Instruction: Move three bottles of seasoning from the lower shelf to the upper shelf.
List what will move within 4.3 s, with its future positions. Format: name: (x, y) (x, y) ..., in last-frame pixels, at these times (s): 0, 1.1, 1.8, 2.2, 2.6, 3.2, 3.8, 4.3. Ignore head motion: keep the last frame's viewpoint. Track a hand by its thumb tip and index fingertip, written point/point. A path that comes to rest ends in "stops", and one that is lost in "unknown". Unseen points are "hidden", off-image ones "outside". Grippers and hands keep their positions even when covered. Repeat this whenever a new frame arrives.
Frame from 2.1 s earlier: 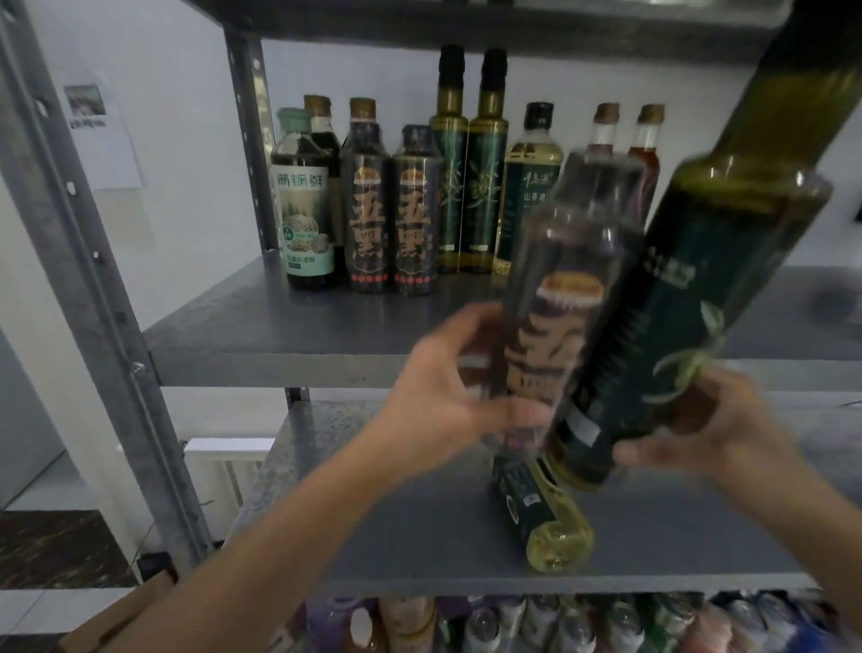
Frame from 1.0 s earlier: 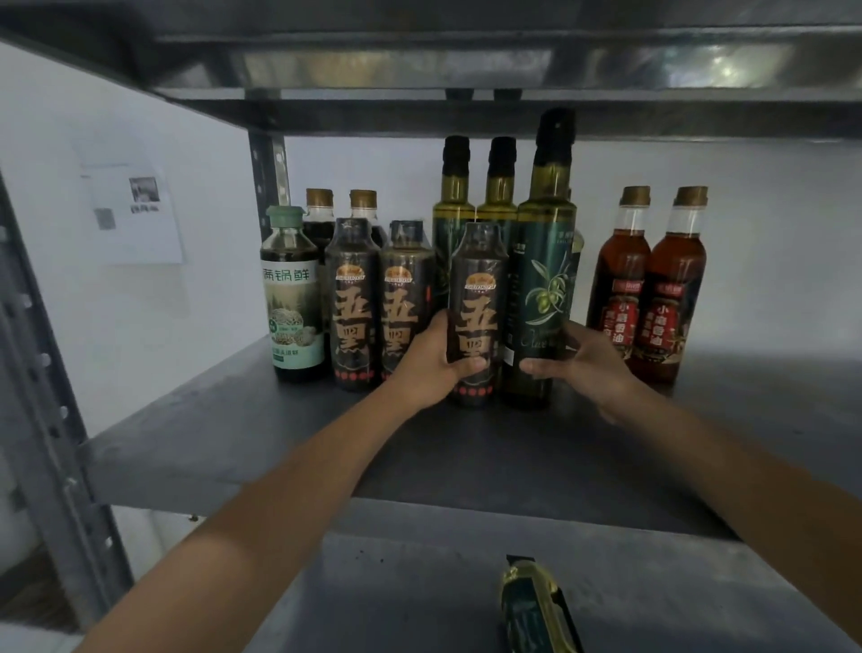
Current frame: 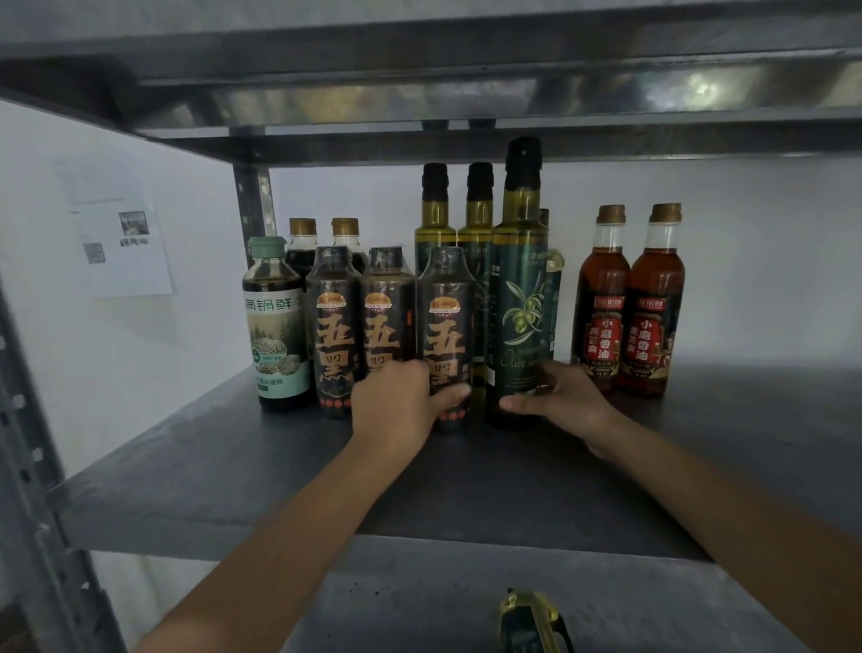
tall green olive oil bottle: (519, 287) (518, 288) (512, 289) (517, 293) (522, 231) (523, 276) (532, 278) (523, 275)
camellia oil bottle with green label: (555, 283) (544, 304) (589, 322) (601, 328) (551, 344) (478, 345) (481, 345) (485, 346)
left hand: (465, 379)/(424, 392) (541, 214)/(525, 144) (538, 210)/(513, 136) (540, 198)/(507, 119) (605, 374)/(533, 297) (517, 372)/(463, 299) (520, 371)/(464, 301) (519, 373)/(475, 303)
right hand: (499, 404)/(507, 368) (515, 363)/(544, 343) (557, 420)/(586, 359) (595, 436)/(597, 373) (548, 485)/(565, 401) (480, 374)/(505, 355) (499, 393)/(518, 361) (493, 377)/(516, 353)

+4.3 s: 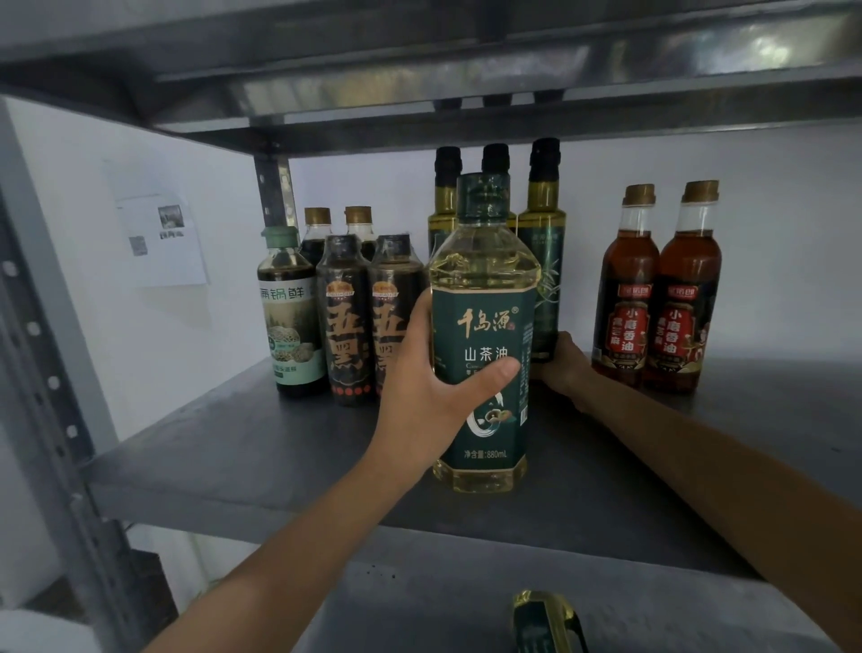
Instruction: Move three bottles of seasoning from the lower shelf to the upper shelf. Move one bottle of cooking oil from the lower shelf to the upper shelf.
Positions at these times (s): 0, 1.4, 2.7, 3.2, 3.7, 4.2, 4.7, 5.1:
tall green olive oil bottle: (543, 263) (545, 188) stops
camellia oil bottle with green label: (482, 337) (532, 311) (521, 307) stops
camellia oil bottle with green label: (547, 627) (547, 627) outside outside outside outside outside outside
left hand: (516, 366)/(473, 292) (454, 392)/(425, 381) outside outside outside outside (585, 584)/(559, 504) (554, 553)/(558, 508)
right hand: (510, 369)/(536, 344) (519, 419)/(546, 337) outside outside outside outside outside (830, 649)/(824, 451)

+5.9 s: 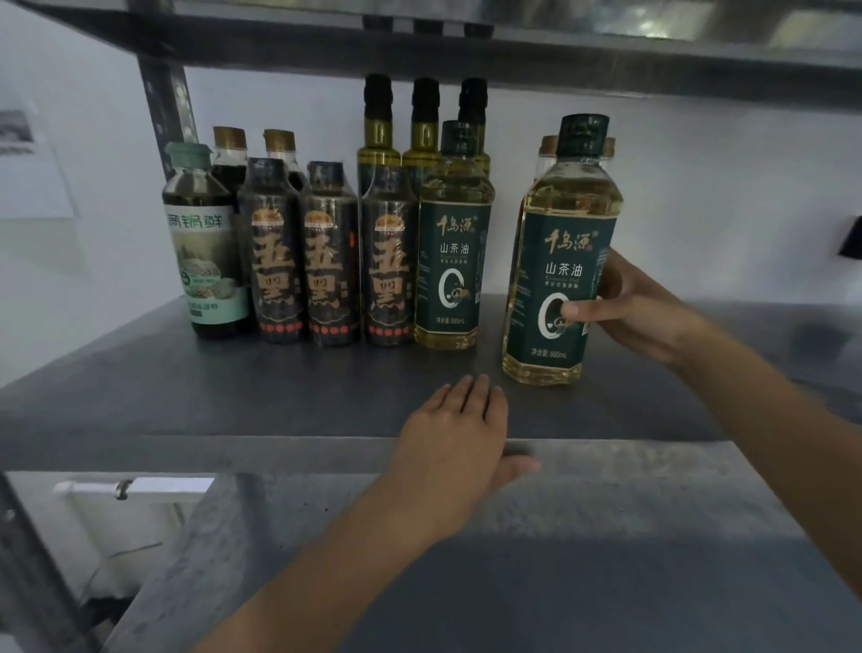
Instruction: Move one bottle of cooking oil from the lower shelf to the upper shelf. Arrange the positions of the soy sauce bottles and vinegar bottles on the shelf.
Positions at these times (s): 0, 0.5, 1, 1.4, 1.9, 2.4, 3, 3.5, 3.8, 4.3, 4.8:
camellia oil bottle with green label: (562, 256) (532, 245) (527, 257) stops
vinegar bottle with red and yellow label: hidden hidden hidden outside outside outside outside (844, 255) (795, 251) (814, 251) (819, 253)
vinegar bottle with lime green label: hidden hidden hidden outside outside outside outside outside (851, 265) (857, 265) (858, 266)
left hand: (536, 456)/(480, 418) (542, 438)/(514, 361) (605, 462)/(538, 440) outside/(845, 425) outside outside outside (840, 328)/(789, 291) (785, 319)/(749, 287) (799, 321)/(765, 287) (809, 321)/(763, 288)
right hand: (557, 318)/(551, 258) (535, 295)/(532, 250) (607, 379)/(590, 361) outside outside outside outside (855, 356)/(822, 320) (819, 355)/(781, 312) (817, 351)/(791, 310) (823, 352)/(789, 311)

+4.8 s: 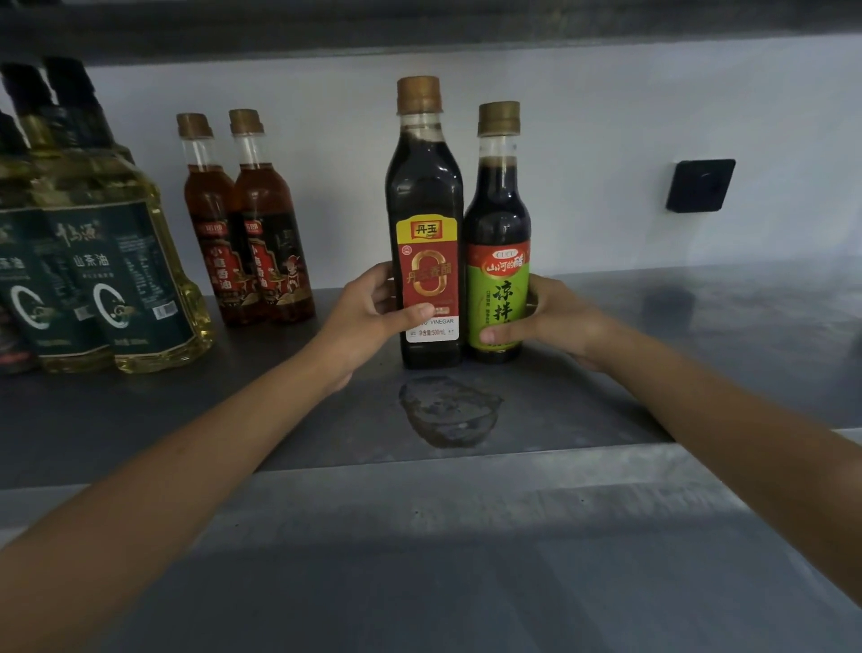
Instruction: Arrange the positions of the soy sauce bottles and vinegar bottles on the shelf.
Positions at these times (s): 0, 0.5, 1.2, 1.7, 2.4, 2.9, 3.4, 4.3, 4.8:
small black-capped vinegar bottle: outside outside outside outside (528, 334) (388, 324) (372, 318) (367, 303) hidden
vinegar jug with red cap: outside outside outside outside (804, 245) (612, 244) (584, 240) stops
left hand: (436, 307)/(419, 269) (387, 411)/(385, 402) outside outside/(821, 321) (556, 398)/(520, 350) (419, 382)/(393, 339) (405, 371)/(375, 329) (402, 350)/(352, 334) (615, 408)/(579, 400)
right hand: (477, 340)/(479, 291) (859, 454)/(779, 392) outside outside (826, 384)/(714, 298) (596, 358)/(589, 286) (568, 348)/(569, 282) (571, 351)/(580, 306) outside

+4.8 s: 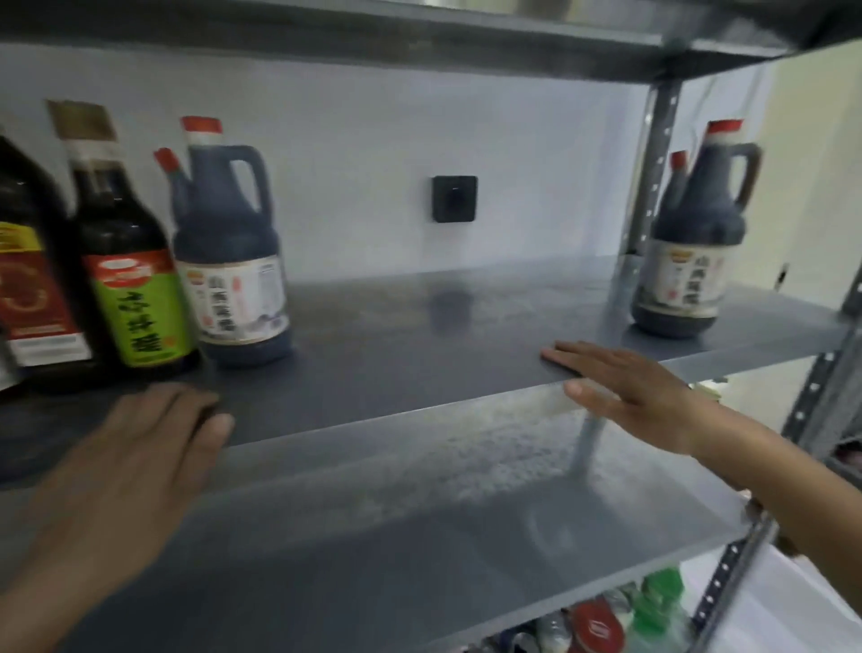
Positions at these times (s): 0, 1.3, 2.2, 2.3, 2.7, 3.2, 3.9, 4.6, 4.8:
vinegar jug with red cap: (695, 232) (648, 238) (325, 260) (329, 258) (335, 248) (318, 248) stops
left hand: (223, 415)/(217, 410) (637, 346)/(602, 298) (153, 417)/(169, 368) (148, 413)/(161, 358) (183, 399)/(182, 339) outside (42, 372)/(49, 331) (42, 367)/(45, 325) (17, 377)/(32, 318)
right hand: (568, 387)/(535, 355) (639, 329)/(624, 290) (300, 371)/(340, 313) (298, 368)/(348, 310) (307, 338)/(350, 297) (149, 325)/(176, 287) (121, 283)/(155, 274) (54, 148)/(86, 107) outside

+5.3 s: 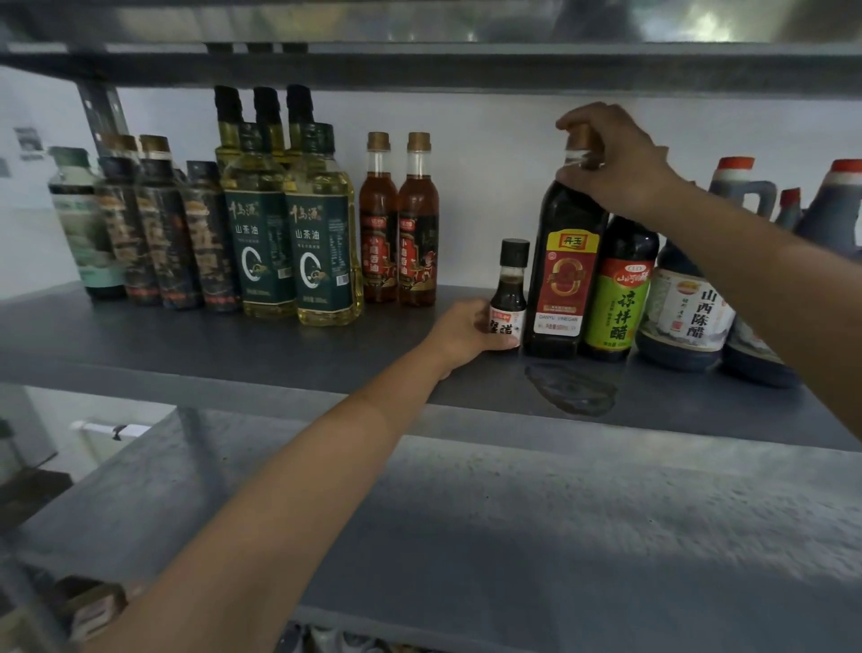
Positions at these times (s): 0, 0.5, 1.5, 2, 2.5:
amber sesame oil bottle with red label: (418, 221) (418, 221) (406, 230) (379, 229) (380, 230)
left hand: (512, 345)/(505, 315) (342, 281)/(334, 248) (333, 288)/(290, 218) stops
right hand: (561, 170)/(562, 122) (456, 201)/(446, 143) (369, 302)/(414, 272) (359, 308)/(375, 279) (352, 301)/(385, 274)

